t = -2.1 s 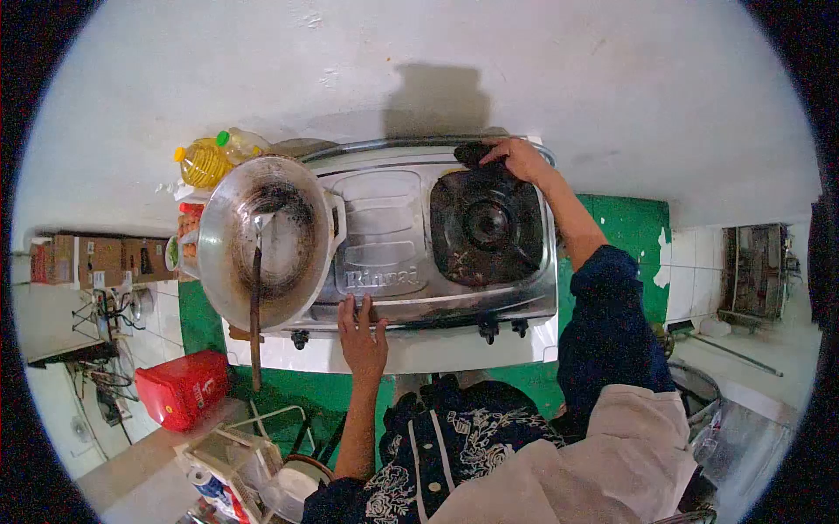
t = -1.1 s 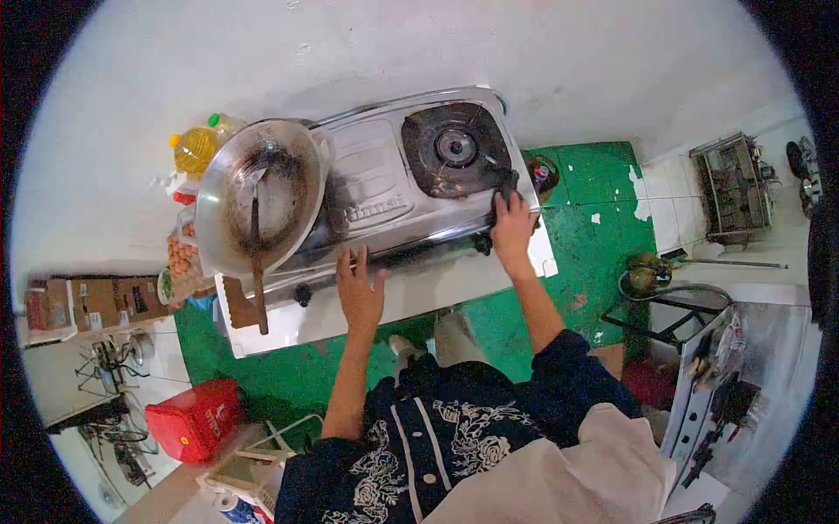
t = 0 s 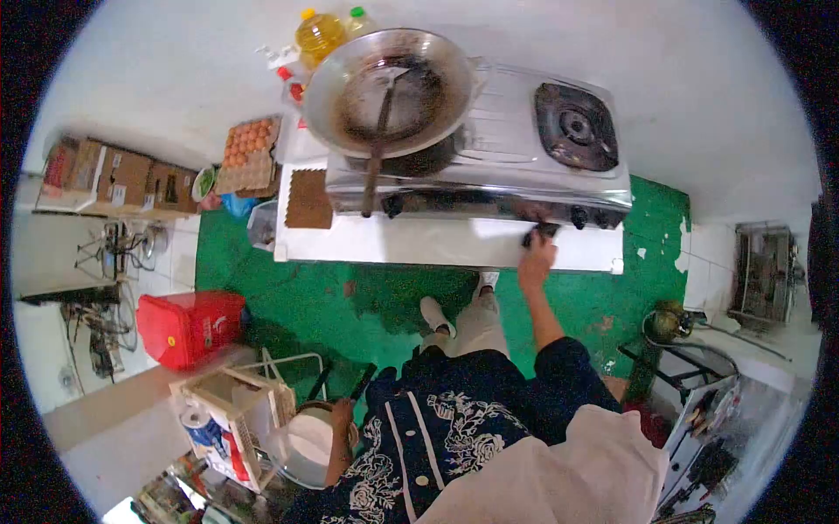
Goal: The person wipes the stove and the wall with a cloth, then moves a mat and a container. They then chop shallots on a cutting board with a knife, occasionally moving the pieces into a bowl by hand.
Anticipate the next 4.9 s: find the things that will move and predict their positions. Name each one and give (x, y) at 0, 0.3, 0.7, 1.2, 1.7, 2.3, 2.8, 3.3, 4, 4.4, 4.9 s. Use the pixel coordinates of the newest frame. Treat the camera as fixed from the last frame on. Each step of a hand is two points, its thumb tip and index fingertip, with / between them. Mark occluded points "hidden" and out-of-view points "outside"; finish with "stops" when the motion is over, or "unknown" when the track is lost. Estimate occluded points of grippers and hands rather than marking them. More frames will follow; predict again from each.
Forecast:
dark wiping cloth: (539, 234) (375, 232) (337, 225) (350, 241) (351, 229) (395, 241) (504, 239) (623, 252) (607, 147) (626, 237) (640, 193)
left hand: (355, 402)/(352, 399) (370, 416)/(363, 412) (372, 418)/(369, 415) (382, 414)/(378, 411) (387, 409)/(384, 407) (364, 332)/(348, 317) (454, 258)/(444, 228) (453, 253)/(439, 225) unknown
right hand: (531, 252)/(537, 232) (378, 258)/(367, 240) (353, 240)/(340, 226) (363, 250)/(348, 233) (369, 241)/(351, 235) (412, 259)/(394, 247) (508, 255)/(505, 238) (624, 268)/(624, 251) (612, 160)/(606, 148) (634, 241)/(624, 224) (648, 197)/(640, 182)

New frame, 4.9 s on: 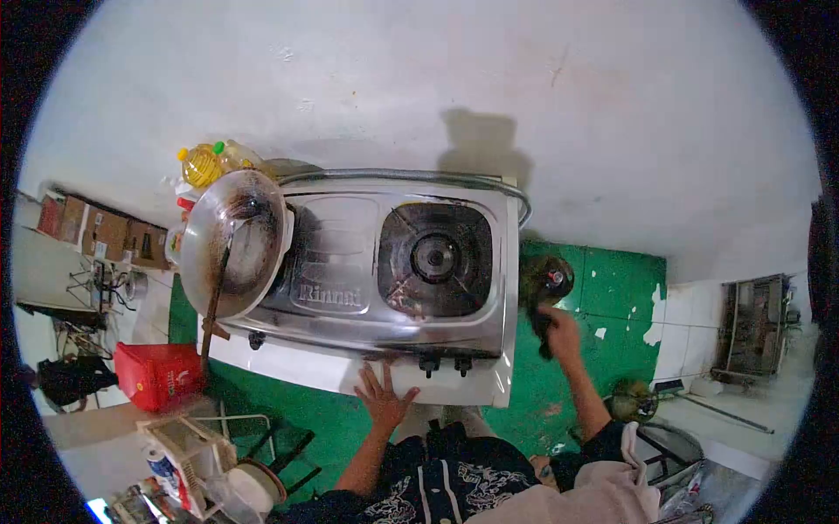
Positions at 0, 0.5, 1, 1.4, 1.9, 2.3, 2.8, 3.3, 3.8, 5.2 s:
dark wiping cloth: (540, 325) (354, 166) (409, 191) (491, 191) (352, 57) (401, 153) (418, 167) (590, 237) (511, 155) (558, 209)
left hand: (418, 391)/(384, 365) (420, 395)/(388, 367) (421, 398)/(391, 377) (419, 394)/(388, 368) (419, 392)/(387, 365) (419, 393)/(386, 365) (419, 394)/(387, 365) (410, 396)/(384, 364) (417, 400)/(416, 384) (326, 374)/(292, 357)
right hand: (551, 329)/(542, 310) (366, 168)/(347, 159) (418, 186)/(406, 193) (501, 198)/(490, 197) (386, 80)/(355, 70) (418, 161)/(397, 155) (433, 170)/(410, 164) (601, 243)/(589, 217) (534, 160)/(508, 138) (566, 214)/(560, 194)

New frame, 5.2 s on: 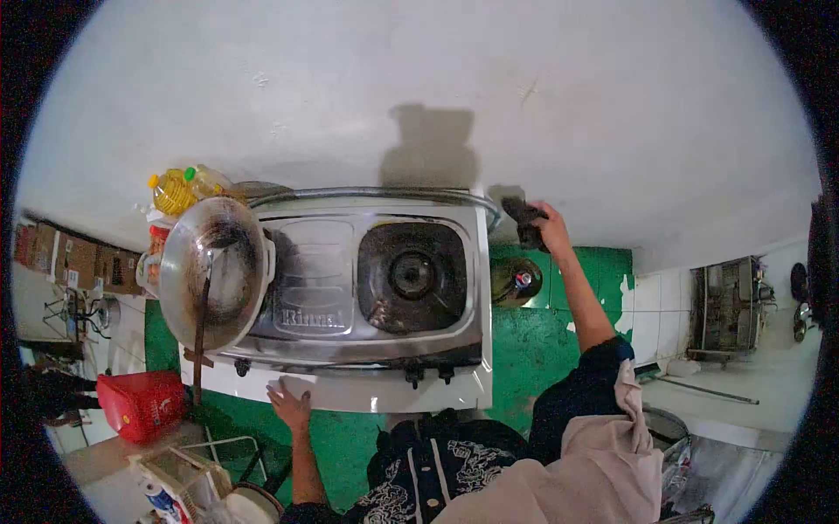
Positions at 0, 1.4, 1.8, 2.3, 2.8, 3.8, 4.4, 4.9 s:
dark wiping cloth: (524, 220) (440, 381) (314, 382) (226, 377) (194, 365) (240, 374) (168, 408) (140, 403)
left hand: (312, 393)/(277, 379) (352, 494)/(321, 483) (345, 513)/(332, 510) (336, 495)/(337, 496) (306, 486)/(307, 483) (235, 453)/(234, 444) (140, 412)/(144, 402) (116, 422)/(114, 410)
right hand: (532, 225)/(525, 206) (438, 411)/(427, 395) (319, 416)/(300, 403) (229, 402)/(214, 392) (194, 388)/(181, 378) (228, 398)/(218, 384) (153, 415)/(152, 410) (124, 418)/(127, 412)

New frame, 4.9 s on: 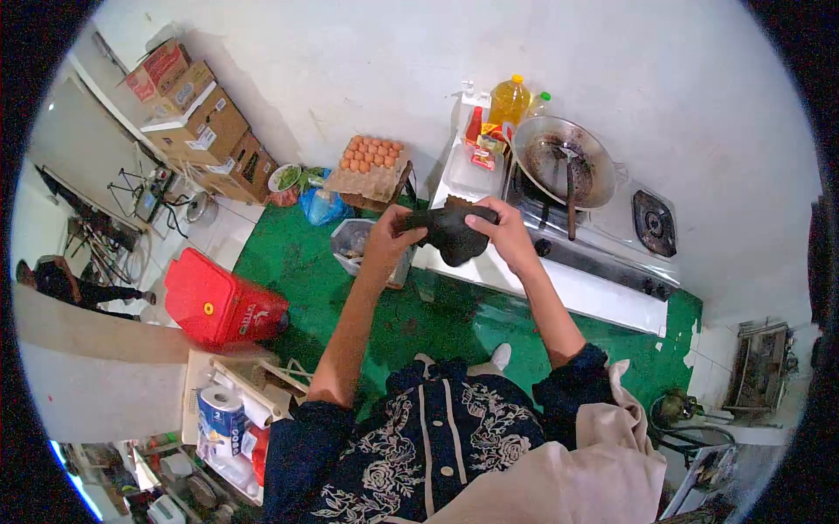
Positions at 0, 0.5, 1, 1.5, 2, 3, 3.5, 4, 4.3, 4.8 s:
dark wiping cloth: (450, 231) (461, 284) (466, 217) (464, 216) (461, 222) (458, 223) (458, 223) (458, 223) (458, 223) hidden
left hand: (427, 227)/(419, 215) (438, 274)/(436, 267) (441, 235)/(445, 227) (453, 244)/(453, 229) (441, 274)/(436, 253) (426, 372)/(423, 369) (483, 449)/(480, 445) outside/(461, 523) outside outside
right hand: (466, 222)/(470, 219) (482, 282)/(483, 273) (479, 246)/(477, 236) (459, 224)/(459, 207) (456, 218)/(453, 207) (547, 360)/(547, 351) (572, 395)/(569, 391) (503, 415)/(498, 408) (401, 515)/(399, 511) outside

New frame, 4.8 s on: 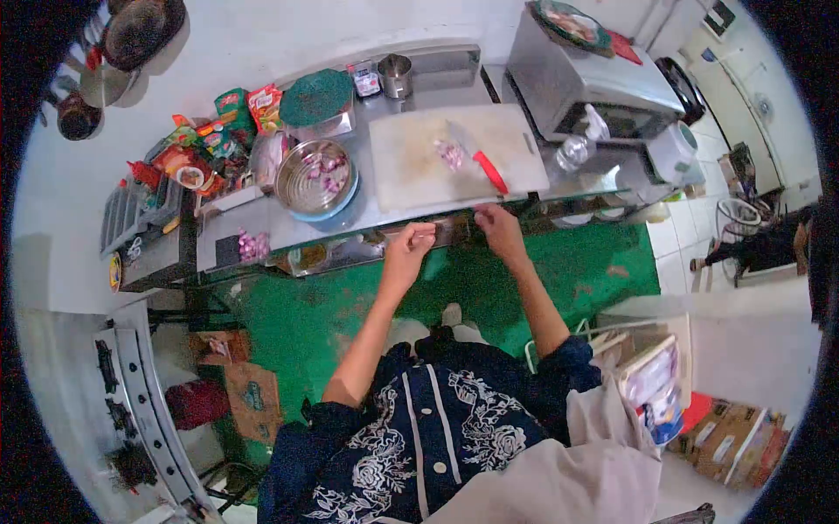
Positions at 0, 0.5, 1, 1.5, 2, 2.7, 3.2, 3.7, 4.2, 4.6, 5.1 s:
red-handled knife: (477, 156) (474, 147) (449, 173) (440, 159) (475, 188) (464, 158) (457, 156) (458, 159) (469, 163) (467, 166) (452, 159)
pile of chopped shallots: (451, 155) (451, 155) (450, 148) (456, 130) (456, 130) (456, 130) (458, 127) (461, 132) stops
left hand: (431, 238)/(431, 228) (418, 162)/(417, 159) (393, 170)/(392, 161) (397, 174)/(395, 164) (397, 175)/(395, 166) (398, 174)/(395, 166) (398, 176)/(395, 166) (397, 175)/(395, 166) (398, 172)/(395, 165) (396, 170)/(396, 164) (340, 175)/(338, 168)
right hand: (478, 218)/(480, 208) (484, 160)/(494, 158) (459, 190)/(460, 180) (447, 175)/(451, 165) (488, 196)/(491, 191) (476, 172)/(475, 163) (464, 170)/(465, 163) (464, 180)/(468, 164) (479, 184)/(480, 167) (481, 186)/(477, 167) (459, 175)/(461, 164)

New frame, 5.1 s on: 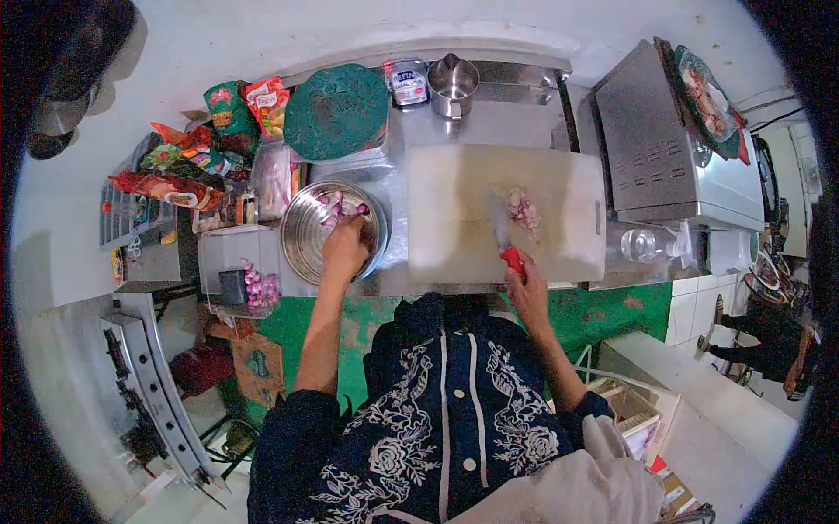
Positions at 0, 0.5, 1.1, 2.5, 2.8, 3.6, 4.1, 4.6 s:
red-handled knife: (505, 245) (512, 257) (499, 250) (492, 263) stops
peeled shallot: hidden (441, 224) (471, 228) stops
left hand: (362, 238)/(360, 226) (444, 229)/(443, 221) (479, 228)/(475, 225) stops
right hand: (509, 269)/(514, 249) (510, 278)/(513, 262) (500, 288)/(508, 256) (496, 300)/(499, 267) stops

